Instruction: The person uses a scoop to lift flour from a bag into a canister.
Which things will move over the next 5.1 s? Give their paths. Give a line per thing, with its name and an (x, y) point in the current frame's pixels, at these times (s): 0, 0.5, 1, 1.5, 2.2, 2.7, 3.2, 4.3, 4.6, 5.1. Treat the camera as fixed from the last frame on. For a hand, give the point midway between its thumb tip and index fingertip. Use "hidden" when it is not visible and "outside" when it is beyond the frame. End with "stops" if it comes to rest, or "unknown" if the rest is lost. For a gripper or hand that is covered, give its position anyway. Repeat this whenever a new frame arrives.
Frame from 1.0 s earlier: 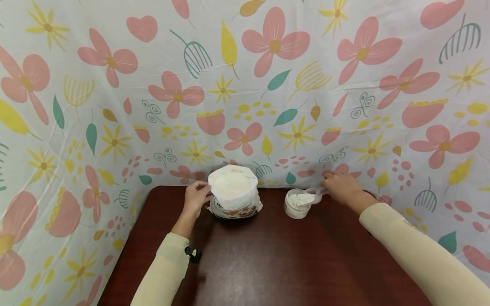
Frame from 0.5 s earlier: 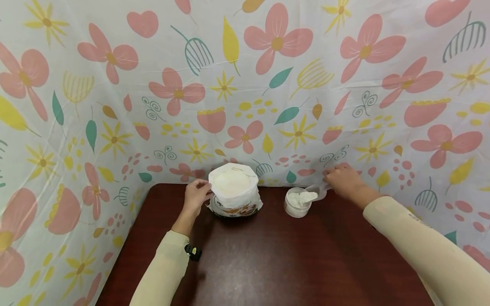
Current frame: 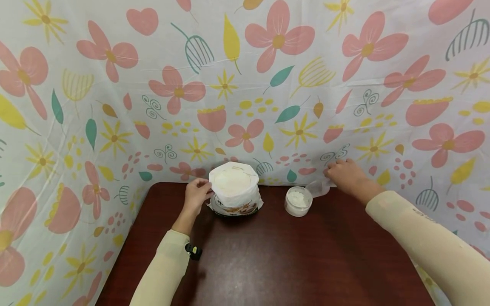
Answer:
clear plastic scoop: (320, 187) (321, 186) (323, 190) (323, 196) (317, 197) (310, 185) (294, 175) (263, 164) (261, 166) (258, 167)
right hand: (340, 179) (339, 179) (344, 186) (348, 199) (342, 205) (337, 193) (324, 178) (290, 158) (285, 157) (280, 155)

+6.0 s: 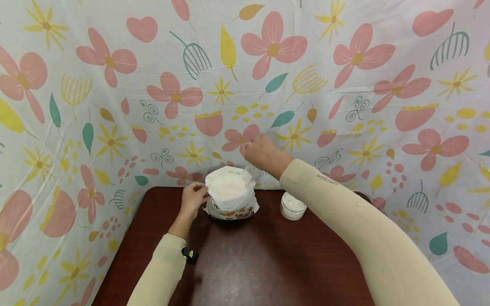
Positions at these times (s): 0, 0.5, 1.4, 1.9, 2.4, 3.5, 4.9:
right hand: (254, 152) (255, 155) (264, 166) (263, 169) (261, 174) (260, 178) (267, 184)

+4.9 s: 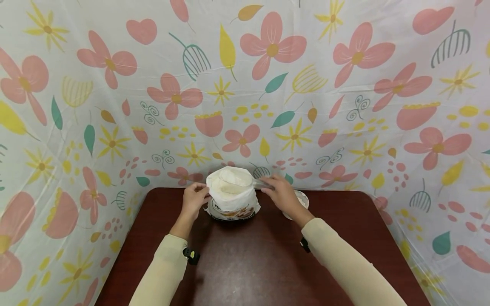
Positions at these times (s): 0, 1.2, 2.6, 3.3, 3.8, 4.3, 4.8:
clear plastic scoop: (245, 180) (252, 177) (308, 187) (315, 198) stops
right hand: (268, 184) (279, 180) (336, 192) (342, 196) (335, 194) (332, 192) (334, 186)

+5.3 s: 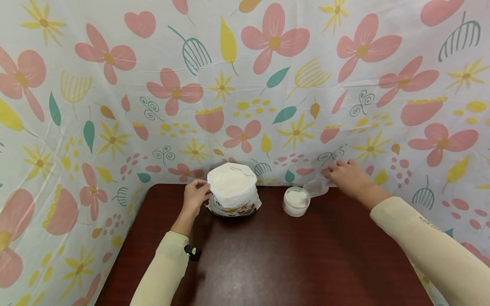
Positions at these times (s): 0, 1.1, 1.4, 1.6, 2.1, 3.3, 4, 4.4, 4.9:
clear plastic scoop: (318, 187) (317, 186) (316, 185) (317, 185) (320, 191) (315, 199) (314, 183) (303, 175) (287, 166)
right hand: (339, 177) (337, 176) (336, 177) (337, 176) (342, 189) (338, 211) (335, 195) (328, 184) (316, 171)

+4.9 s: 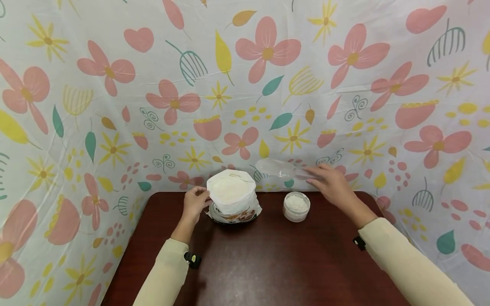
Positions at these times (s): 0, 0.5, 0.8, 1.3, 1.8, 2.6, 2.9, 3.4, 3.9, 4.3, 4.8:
clear plastic scoop: (285, 171) (272, 170) (266, 171) (257, 173) (254, 176) (250, 179) (249, 181) (248, 183) (246, 184) stops
right hand: (313, 175) (299, 167) (292, 164) (279, 163) (274, 164) (263, 162) (264, 166) (265, 173) (265, 177) (264, 179) (263, 183)

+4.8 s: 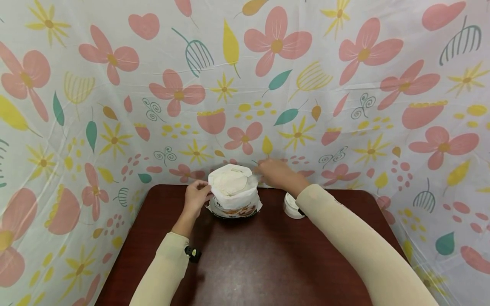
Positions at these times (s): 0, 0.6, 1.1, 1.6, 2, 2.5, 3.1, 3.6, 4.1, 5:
clear plastic scoop: (246, 181) (245, 183) (243, 183) (243, 182) (243, 182) (246, 179) (248, 179) (251, 177) (264, 176) (301, 184)
right hand: (266, 179) (262, 181) (260, 180) (260, 181) (264, 179) (270, 182) (270, 184) (274, 181) (292, 181) (330, 189)

